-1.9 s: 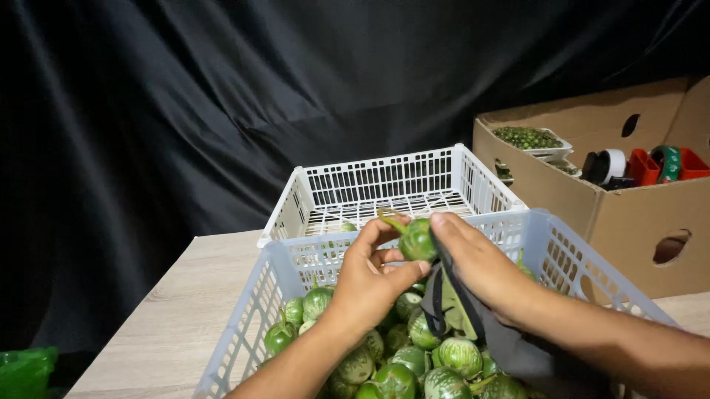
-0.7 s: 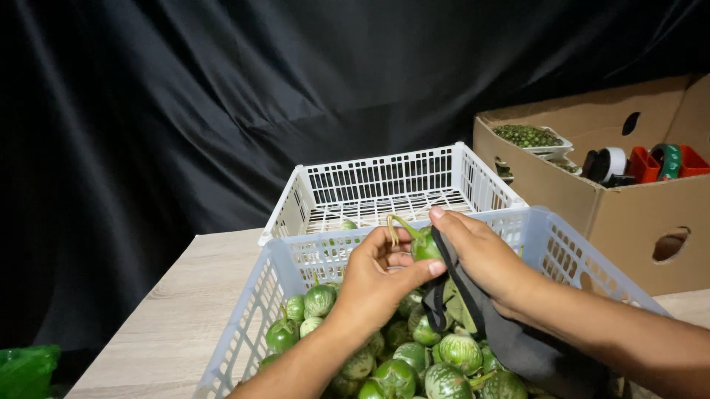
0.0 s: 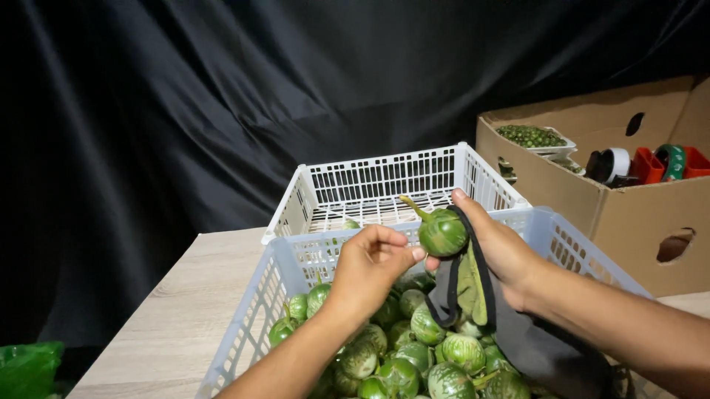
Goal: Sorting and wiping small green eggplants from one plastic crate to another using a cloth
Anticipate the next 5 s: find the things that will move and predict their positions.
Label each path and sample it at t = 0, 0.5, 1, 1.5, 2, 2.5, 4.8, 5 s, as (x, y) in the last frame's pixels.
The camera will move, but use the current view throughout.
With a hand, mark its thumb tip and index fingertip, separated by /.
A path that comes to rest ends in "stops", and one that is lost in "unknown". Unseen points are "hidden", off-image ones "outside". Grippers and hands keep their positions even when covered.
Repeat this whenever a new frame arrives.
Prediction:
green eggplant with long stem: (443, 233) (436, 247) (424, 253) (466, 271) (442, 238) (401, 223) hidden hidden
grey and green cloth: (494, 310) (490, 309) (491, 324) (512, 324) (495, 310) (488, 327) (495, 263) (470, 279)
left hand: (423, 253)/(406, 244) (439, 260)/(415, 242) (439, 276)/(418, 242) (461, 299)/(454, 243) (444, 268)/(425, 225) (418, 247)/(388, 216) (393, 211)/(379, 207) (414, 204)/(410, 200)
right hand: (445, 197)/(431, 231) (443, 208)/(425, 231) (433, 221)/(414, 238) (429, 222)/(426, 244) (447, 205)/(430, 253) (421, 223)/(418, 278) (437, 273)/(468, 295) (489, 255)/(499, 269)

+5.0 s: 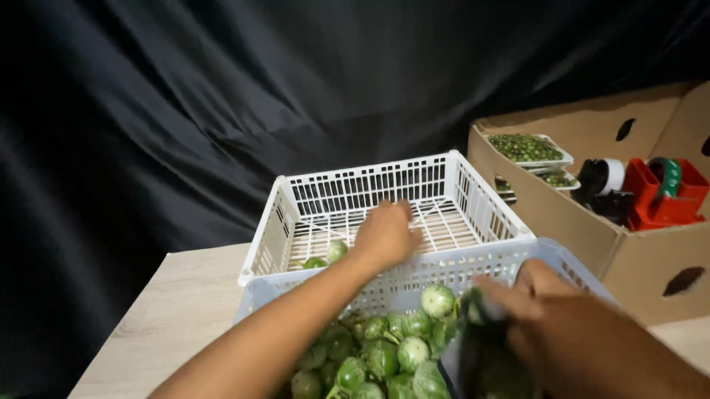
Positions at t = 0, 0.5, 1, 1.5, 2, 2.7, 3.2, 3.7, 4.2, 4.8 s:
green and white striped eggplant: hidden (427, 369) (406, 308) (400, 306) (396, 321) (449, 356) (414, 322) (409, 318) (409, 317) (424, 318)
grey and green cloth: (483, 344) (542, 284) (509, 328) outside outside (492, 381) (477, 378) (476, 391) (476, 395) (475, 381)
left hand: (412, 237)/(406, 230) outside/(426, 346) (434, 350)/(408, 285) (424, 328)/(406, 284) (421, 348)/(411, 309) (464, 388)/(448, 312) (433, 349)/(399, 301) (422, 347)/(407, 302) (427, 344)/(406, 289) (438, 354)/(419, 291)
right hand: (503, 317)/(514, 330) (557, 178)/(548, 190) (487, 204)/(482, 212) (412, 329)/(401, 271) (402, 345)/(389, 277) (431, 272)/(429, 334) (445, 265)/(409, 280) (420, 304)/(415, 276) (424, 295)/(398, 281) (441, 277)/(409, 291)

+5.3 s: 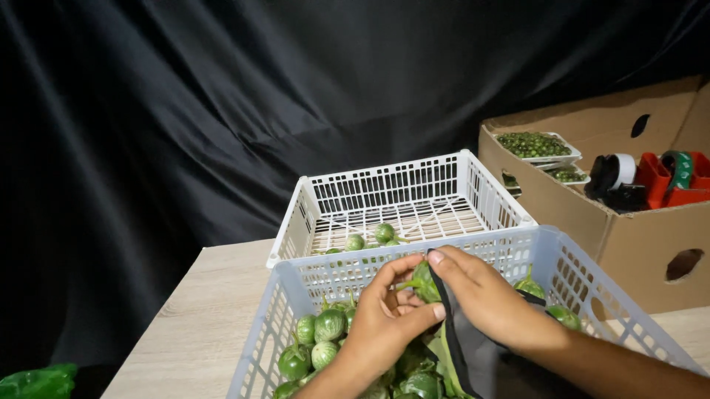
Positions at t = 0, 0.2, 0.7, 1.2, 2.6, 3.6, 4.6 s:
green and white striped eggplant: (427, 282) (428, 285) (455, 294) (438, 288) (436, 281) (412, 289) (419, 272)
grey and green cloth: (477, 349) (479, 348) (492, 336) (485, 341) (483, 338) (486, 351) (485, 339)
left hand: (440, 312)/(422, 259) (444, 312)/(425, 268) (450, 328)/(443, 265) (449, 321)/(432, 268) (449, 313)/(426, 266) (424, 311)/(420, 266) (429, 295)/(404, 262)
right hand: (432, 255)/(419, 271) (437, 251)/(429, 281) (442, 245)/(440, 271) (441, 246)/(432, 271) (438, 248)/(437, 285) (415, 291)/(415, 262) (442, 245)/(422, 236)

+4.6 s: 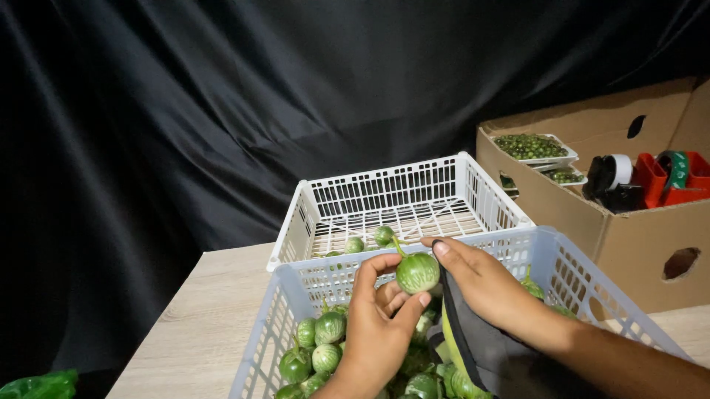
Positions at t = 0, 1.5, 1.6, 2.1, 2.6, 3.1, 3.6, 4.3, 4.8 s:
green and white striped eggplant: (417, 273) (431, 286) (435, 285) (443, 281) (443, 284) (443, 274) (428, 284) (446, 292) (438, 274)
left hand: (427, 295)/(403, 263) (439, 307)/(421, 282) (442, 307)/(423, 281) (448, 305)/(427, 274) (448, 308)/(416, 263) (430, 293)/(424, 265) (441, 301)/(422, 269) (456, 314)/(437, 271) (437, 297)/(422, 263)
right hand: (440, 246)/(420, 238) (441, 245)/(429, 258) (441, 243)/(432, 263) (445, 241)/(444, 270) (449, 238)/(436, 263) (447, 237)/(452, 268) (440, 253)/(420, 266) (438, 251)/(430, 276) (447, 236)/(440, 253)

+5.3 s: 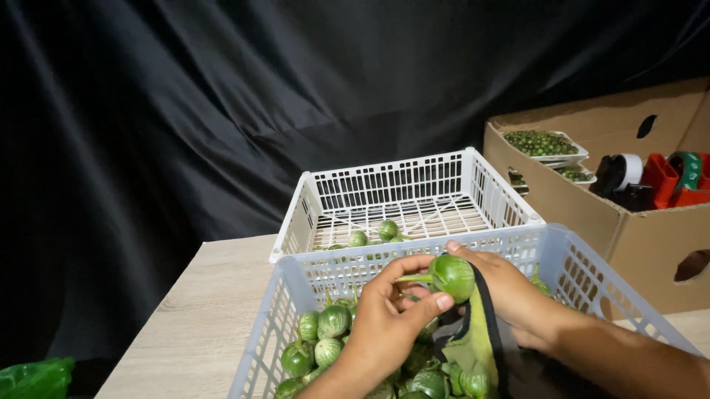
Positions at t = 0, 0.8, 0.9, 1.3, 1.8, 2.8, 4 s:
green and white striped eggplant: (453, 278) (411, 253) (411, 262) (423, 286) (427, 285) (459, 291) (456, 286)
grey and green cloth: (485, 332) (479, 339) (483, 329) (487, 338) (492, 340) stops
left hand: (450, 300)/(437, 262) (409, 269)/(400, 238) (414, 271)/(406, 240) (440, 299)/(427, 265) (445, 301)/(427, 267) (456, 313)/(459, 273) (453, 313)/(450, 258)
right hand: (447, 243)/(440, 272) (440, 252)/(429, 302) (460, 227)/(440, 273) (430, 265)/(426, 258) (443, 245)/(427, 256) (446, 238)/(427, 283) (449, 237)/(450, 263)

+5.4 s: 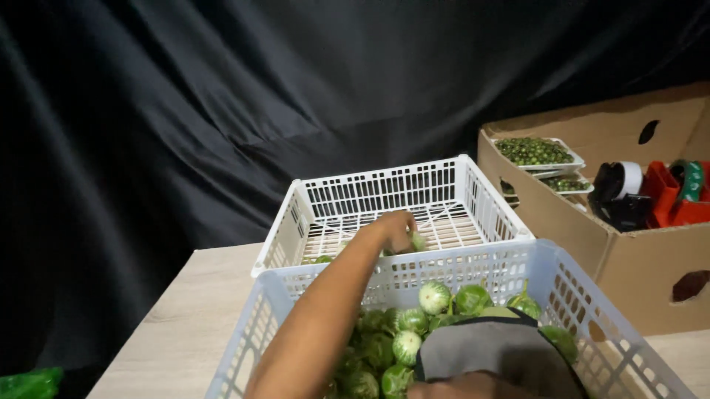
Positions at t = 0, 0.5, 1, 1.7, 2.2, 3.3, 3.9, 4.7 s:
glossy green eggplant: (473, 299) (473, 299) (474, 297) (412, 250) (431, 274) (406, 288) (429, 295) (409, 297)
grey and green cloth: hidden hidden (493, 348) (481, 352) (494, 356) (451, 348) (476, 361) (463, 349)
left hand: (410, 253)/(415, 233) (411, 249)/(412, 245) (453, 310)/(484, 274) (406, 278)/(402, 250) (435, 301)/(418, 283) (408, 300)/(399, 271) (434, 329)/(411, 281) (407, 313)/(402, 290)

